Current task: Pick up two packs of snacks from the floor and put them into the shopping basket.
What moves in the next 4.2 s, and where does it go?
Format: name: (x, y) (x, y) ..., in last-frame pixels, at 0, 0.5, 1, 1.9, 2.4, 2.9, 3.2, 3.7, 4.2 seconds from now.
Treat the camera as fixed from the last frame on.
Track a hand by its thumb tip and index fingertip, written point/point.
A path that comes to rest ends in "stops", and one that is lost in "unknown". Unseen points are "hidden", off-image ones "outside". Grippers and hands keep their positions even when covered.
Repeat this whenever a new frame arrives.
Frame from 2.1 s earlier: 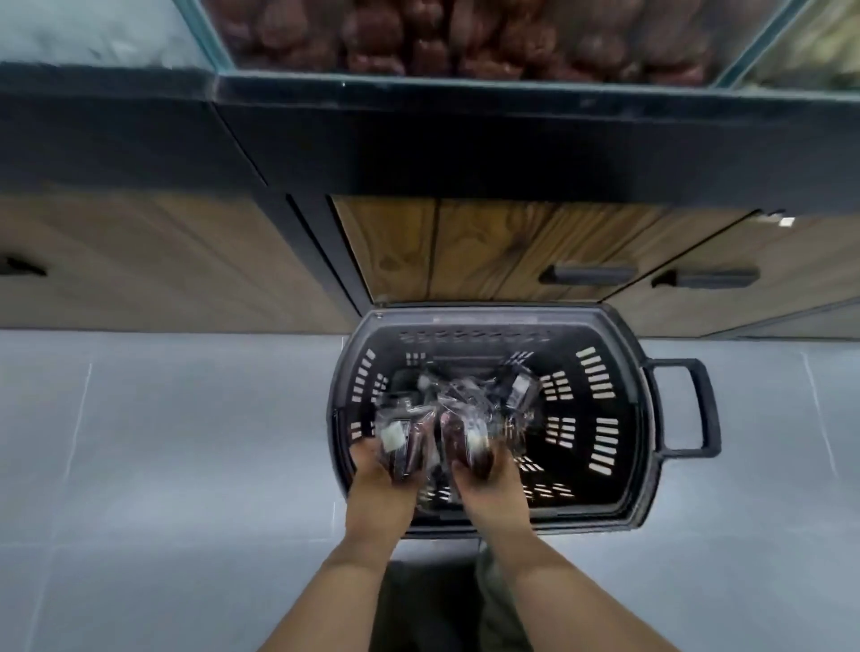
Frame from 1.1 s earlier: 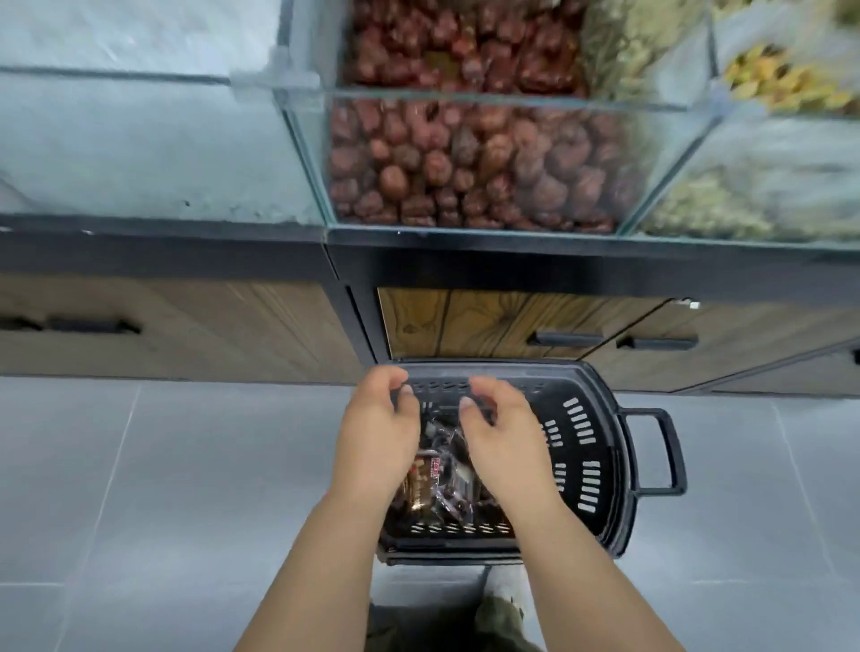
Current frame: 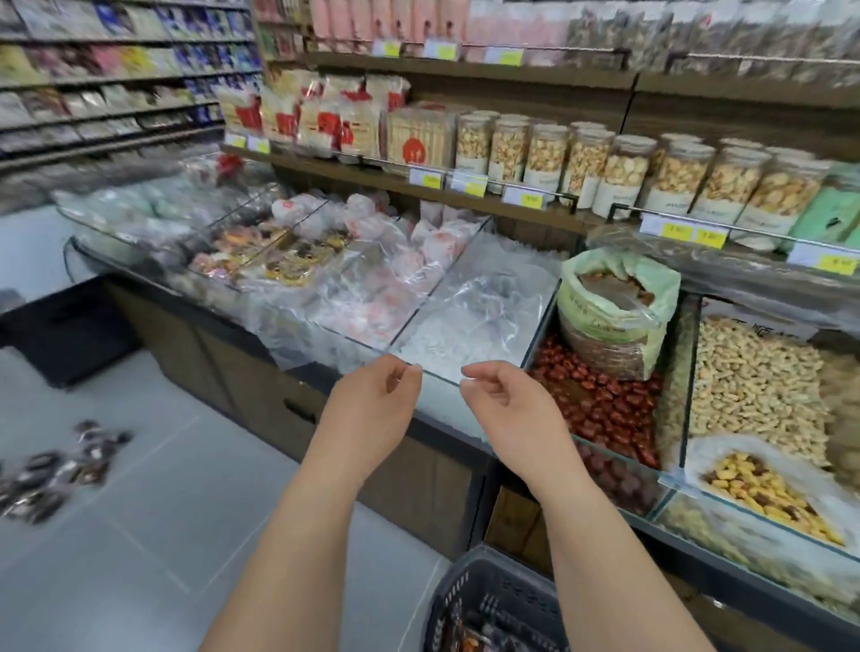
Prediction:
left hand: (413, 359)/(409, 393) (96, 355)/(105, 388) outside outside outside outside outside outside outside
right hand: (465, 377)/(458, 367) (162, 360)/(158, 351) outside outside outside outside outside outside (42, 431)/(53, 429)

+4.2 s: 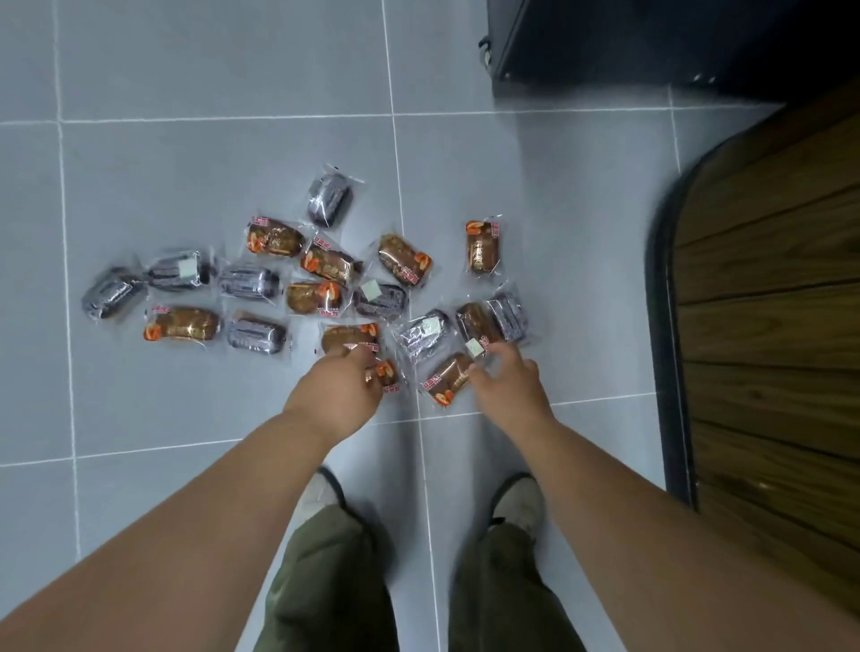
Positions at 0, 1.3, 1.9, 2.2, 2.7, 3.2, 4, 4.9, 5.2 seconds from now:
brown snack pack with red label: (380, 374) (376, 343) hidden hidden hidden hidden hidden hidden hidden
brown snack pack with red label: (449, 378) (467, 335) hidden hidden hidden hidden hidden hidden hidden
left hand: (375, 373)/(371, 356) (389, 373)/(337, 316) unknown
right hand: (475, 362)/(485, 344) (457, 344)/(464, 299) unknown

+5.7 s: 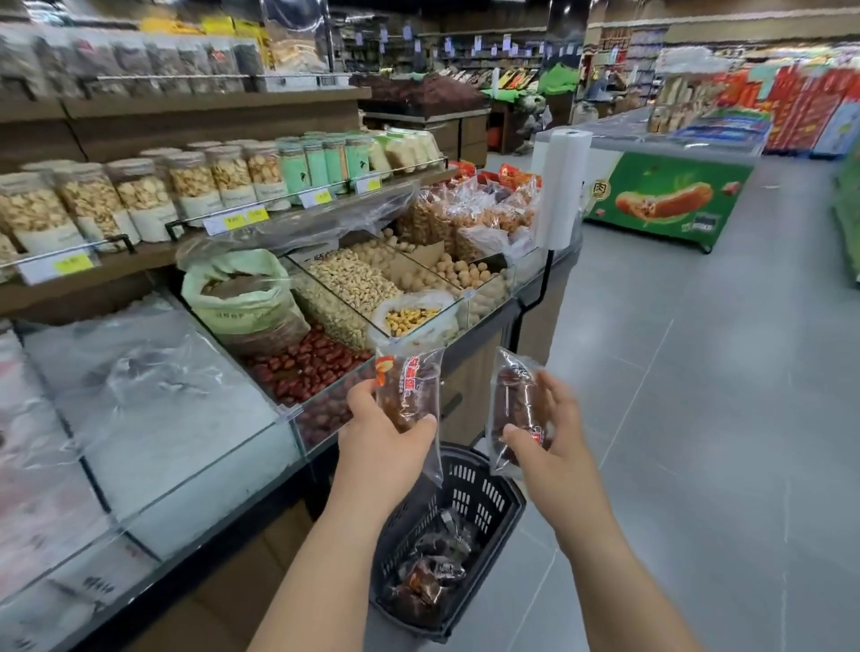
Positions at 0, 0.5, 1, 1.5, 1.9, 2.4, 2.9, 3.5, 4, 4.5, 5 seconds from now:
brown snack pack with red label: (408, 390) (419, 363) (383, 342) (365, 352) (376, 375) (382, 464) (406, 557) (413, 578) (422, 584) stops
brown snack pack with red label: (519, 410) (505, 365) (449, 342) (418, 338) (420, 352) (427, 434) (437, 535) (437, 562) (438, 548) stops
left hand: (427, 409)/(379, 375) (448, 371)/(394, 357) (405, 342)/(360, 338) (390, 347)/(343, 353) (402, 364)/(359, 377) (403, 455)/(372, 465) (423, 546)/(400, 565) (427, 581)/(416, 591) (385, 524)/(377, 521) (358, 408)/(360, 405) (362, 373)/(361, 373)
right hand: (505, 427)/(537, 365) (500, 373)/(516, 324) (445, 343)/(453, 305) (419, 339)/(416, 306) (426, 354)/(413, 325) (429, 438)/(416, 410) (437, 541)/(426, 513) (434, 570)/(427, 546) (406, 500)/(396, 492) (389, 396)/(377, 396) (390, 350)/(373, 348)

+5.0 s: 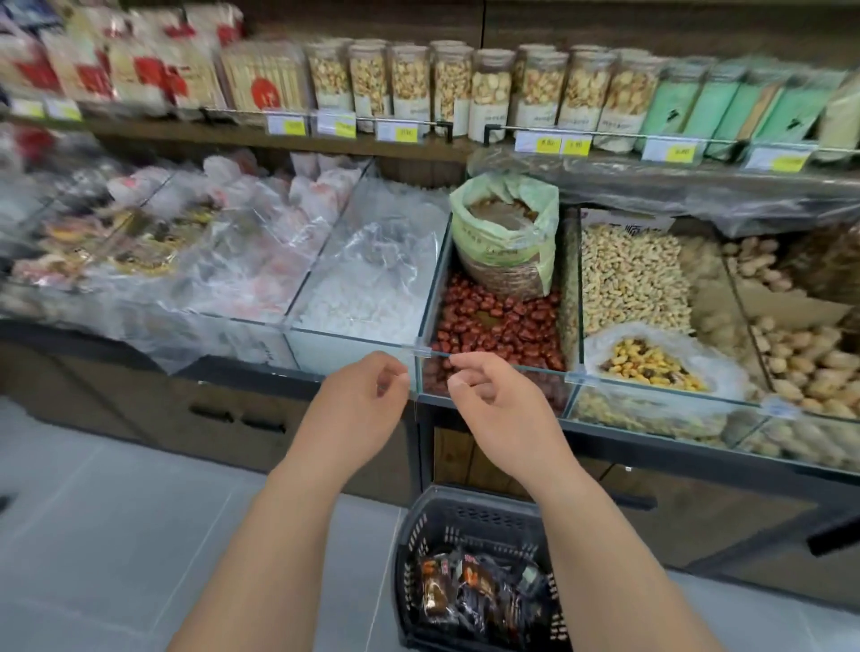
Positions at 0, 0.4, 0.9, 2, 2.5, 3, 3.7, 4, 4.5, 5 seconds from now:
left hand: (404, 370)/(411, 370) (286, 405)/(296, 407) (8, 474)/(32, 479) outside outside outside outside outside outside outside
right hand: (454, 375)/(446, 355) (359, 388)/(352, 366) (70, 455)/(77, 428) outside outside outside outside outside outside outside

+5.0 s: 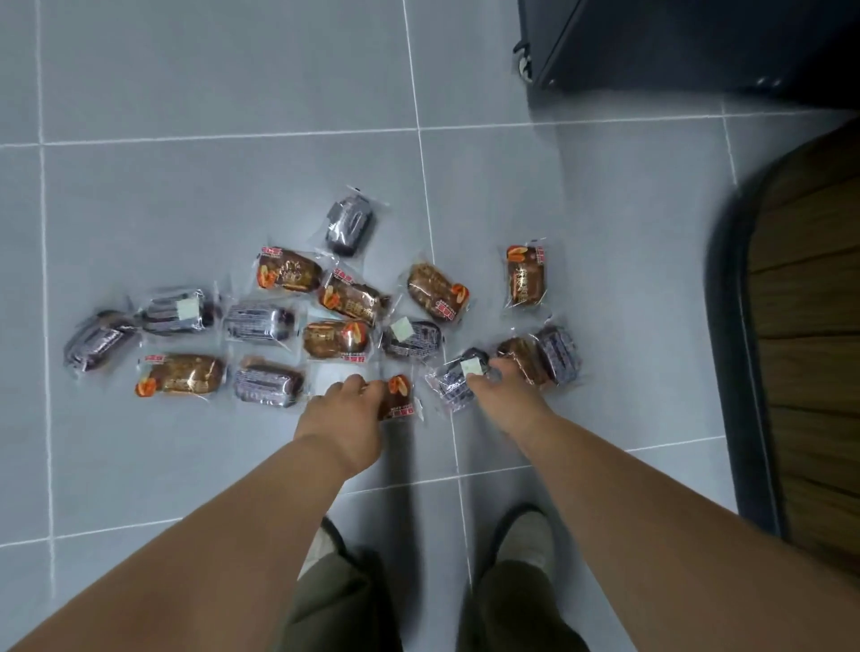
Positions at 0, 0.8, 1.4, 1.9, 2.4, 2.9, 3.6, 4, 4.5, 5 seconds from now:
brown snack pack with red label: (387, 398) (384, 398) (302, 78) hidden hidden hidden hidden hidden hidden hidden
dark purple snack pack: (460, 378) (462, 383) (592, 58) hidden hidden hidden hidden hidden hidden hidden
left hand: (373, 425)/(380, 381) (378, 419)/(369, 370) (377, 128)/(236, 104) unknown
right hand: (471, 372)/(487, 359) (441, 367)/(488, 349) (540, 101)/outside unknown

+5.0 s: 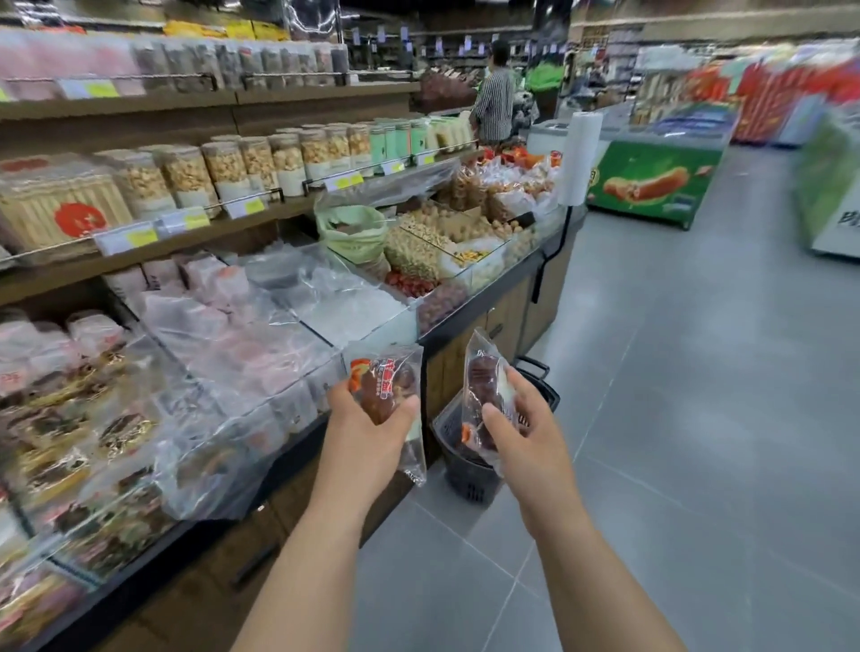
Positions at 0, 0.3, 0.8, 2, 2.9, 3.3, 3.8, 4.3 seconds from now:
brown snack pack with red label: (384, 387) (395, 322) (453, 280) (489, 258) (484, 265) (489, 306) (485, 395) (483, 439)
dark purple snack pack: (485, 395) (476, 342) (516, 296) (531, 252) (512, 252) (514, 292) (503, 377) (497, 429)
left hand: (412, 390)/(357, 369) (415, 323)/(374, 307) (471, 282)/(434, 273) (503, 255)/(476, 261) (494, 259)/(471, 269) (497, 302)/(482, 310) (495, 390)/(481, 403) (493, 436)/(482, 447)
right hand: (479, 404)/(495, 359) (473, 349)/(494, 312) (513, 299)/(533, 271) (529, 256)/(533, 237) (513, 253)/(507, 240) (516, 296)/(508, 284) (509, 386)/(498, 376) (503, 432)/(493, 425)

